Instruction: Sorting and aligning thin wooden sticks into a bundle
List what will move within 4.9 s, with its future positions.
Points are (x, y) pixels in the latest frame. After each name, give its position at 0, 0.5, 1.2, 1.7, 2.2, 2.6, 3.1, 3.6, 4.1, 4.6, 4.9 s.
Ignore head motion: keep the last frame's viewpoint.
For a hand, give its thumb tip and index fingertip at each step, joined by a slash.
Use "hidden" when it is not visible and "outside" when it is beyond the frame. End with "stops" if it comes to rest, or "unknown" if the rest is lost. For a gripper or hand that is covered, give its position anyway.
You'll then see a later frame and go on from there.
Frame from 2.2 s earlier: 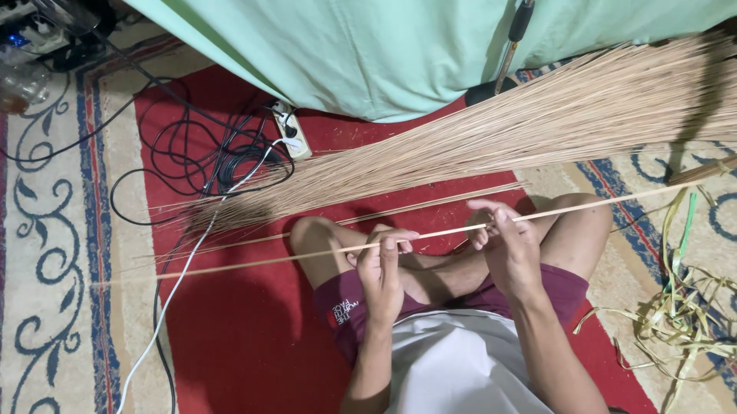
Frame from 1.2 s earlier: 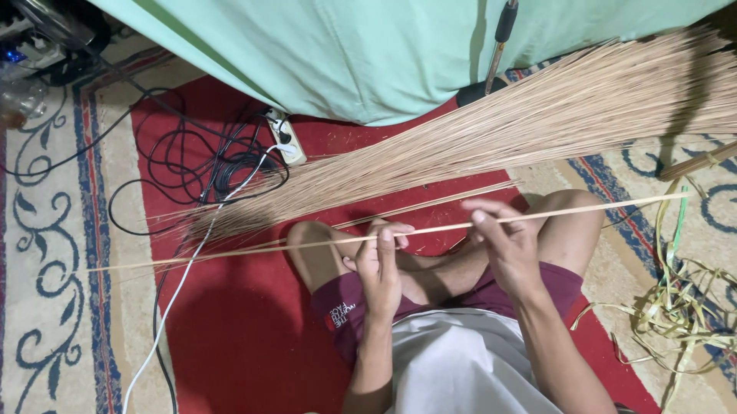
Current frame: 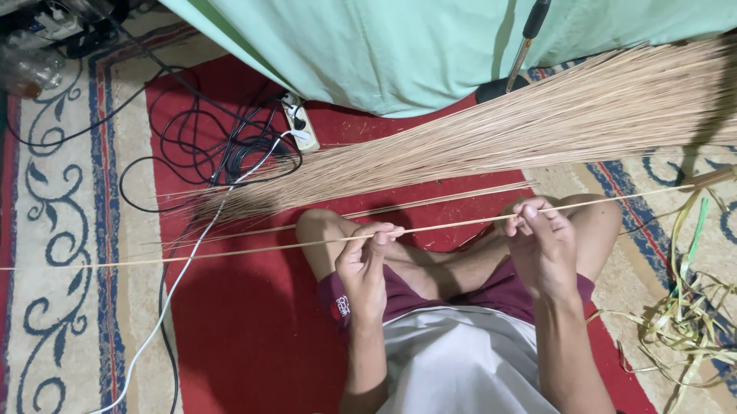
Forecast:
long thin wooden stick: (351, 238) (384, 248) (380, 263) (354, 255) (393, 256) (393, 251) (388, 253) (392, 255) (386, 252) (374, 250) (381, 248)
left hand: (381, 233)/(393, 229) (403, 241)/(413, 241) (430, 245)/(442, 248) (412, 243)/(425, 245) (421, 246)/(433, 249) (414, 244)/(426, 248) (415, 244)/(427, 255) (421, 246)/(433, 250) (404, 243)/(417, 248) (396, 242)/(410, 245) (398, 240)/(414, 245)
right hand: (527, 209)/(515, 210) (469, 229)/(457, 235) (456, 233)/(449, 240) (434, 248)/(429, 245) (443, 247)/(436, 250) (458, 243)/(442, 270) (438, 256)/(435, 253) (449, 248)/(443, 244) (433, 246)/(430, 262) (434, 268)/(433, 234) (432, 245)/(424, 249)

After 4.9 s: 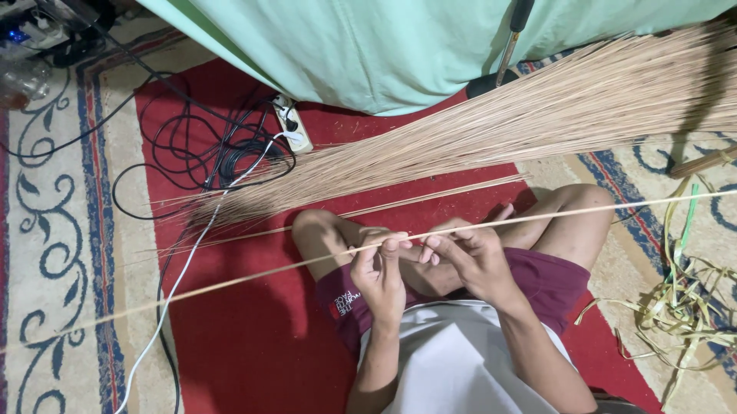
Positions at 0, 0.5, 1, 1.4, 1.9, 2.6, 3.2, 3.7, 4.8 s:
long thin wooden stick: (374, 245) (369, 242) (352, 249) (373, 231) (367, 237) (358, 245) (355, 246) (356, 248) (339, 268)
left hand: (390, 236)/(406, 240) (379, 235)/(396, 239) (383, 235)/(399, 238) (356, 232)/(374, 234) (365, 234)/(381, 235) (396, 228)/(406, 233) (391, 230)/(402, 233) (398, 231)/(408, 235) (408, 235)/(415, 236)
right hand: (424, 239)/(416, 243) (435, 234)/(426, 249) (444, 225)/(434, 235) (448, 239)/(443, 259) (450, 227)/(439, 206) (428, 245)/(419, 252) (434, 235)/(427, 241) (429, 227)/(424, 227) (444, 224)/(438, 232)

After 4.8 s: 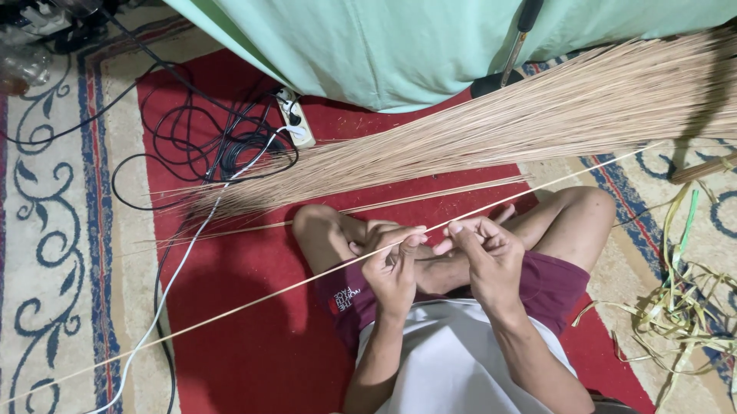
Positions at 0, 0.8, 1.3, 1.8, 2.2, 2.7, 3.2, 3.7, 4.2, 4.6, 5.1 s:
long thin wooden stick: (346, 263) (368, 244) (356, 247) (367, 253) (352, 256) (365, 251) (382, 244) (378, 246) (361, 255) (350, 283) (343, 276)
right hand: (451, 223)/(445, 230) (447, 235)/(449, 226) (453, 225)/(448, 231) (455, 227)/(449, 227) (500, 214)/(452, 243) (454, 231)/(447, 237) (454, 235)/(443, 230) (479, 232)/(443, 229) (457, 237)/(446, 232) (453, 234)/(448, 239) (453, 233)/(450, 235)

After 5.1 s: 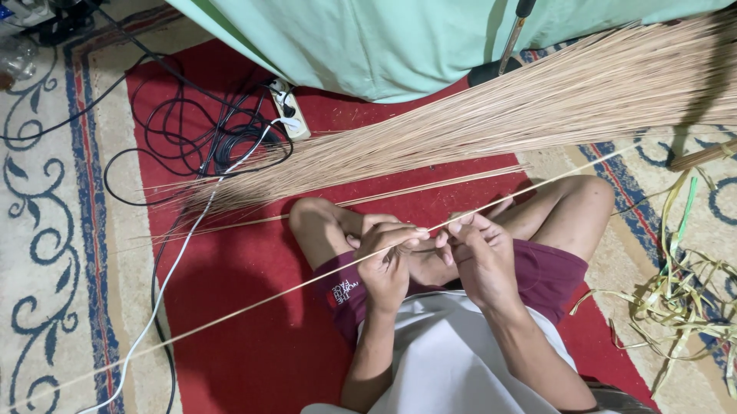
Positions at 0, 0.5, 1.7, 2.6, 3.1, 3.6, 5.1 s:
long thin wooden stick: (340, 269) (358, 246) (330, 247) (326, 246) (332, 254) (333, 262) (376, 243)
right hand: (451, 224)/(447, 226) (451, 220)/(448, 215) (452, 225)/(450, 223) (456, 233)/(459, 228) (451, 230)/(452, 230) (459, 229)/(456, 226) (475, 217)/(458, 206)

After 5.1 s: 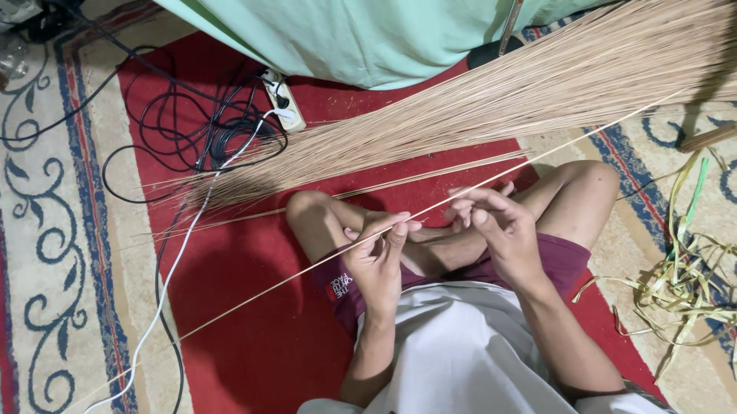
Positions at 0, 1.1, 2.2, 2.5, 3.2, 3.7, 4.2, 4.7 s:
long thin wooden stick: (368, 238) (374, 212) (377, 228) (359, 243) (374, 230) (381, 234) stops
left hand: (406, 222)/(410, 217) (418, 223)/(376, 168) (401, 217)/(419, 215) (409, 219)/(426, 213) (405, 219)/(419, 212) (419, 219)/(432, 222) (416, 222)/(430, 224) (406, 223)/(422, 227)
right hand: (470, 210)/(452, 198) (476, 181)/(471, 187) (447, 205)/(442, 207) (441, 205)/(440, 208) (456, 202)/(450, 210) (450, 221)/(453, 213) (447, 223)/(441, 220) (438, 228)/(438, 217)

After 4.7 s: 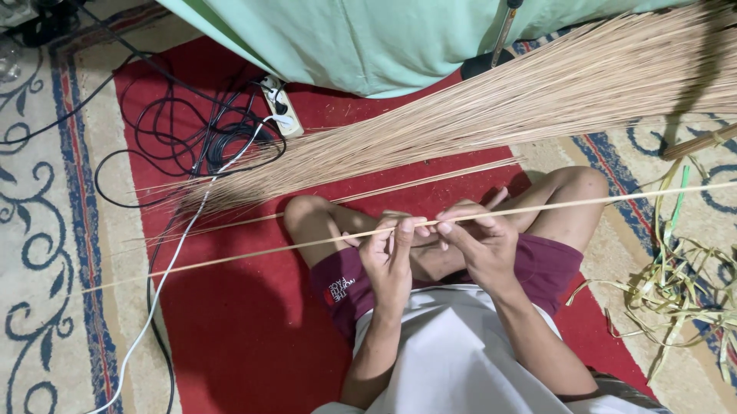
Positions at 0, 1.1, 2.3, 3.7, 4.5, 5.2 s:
long thin wooden stick: (386, 230) (366, 238) (355, 244) (354, 239) (356, 252) (355, 243)
left hand: (409, 221)/(424, 225) (422, 221)/(435, 222) (426, 224)/(437, 223) (406, 222)/(419, 218) (431, 224)/(442, 224) (421, 224)/(434, 228)
right hand: (440, 226)/(439, 216) (473, 210)/(450, 229) (448, 219)/(444, 230) (447, 220)/(442, 222) (474, 197)/(447, 220) (486, 195)/(443, 219)

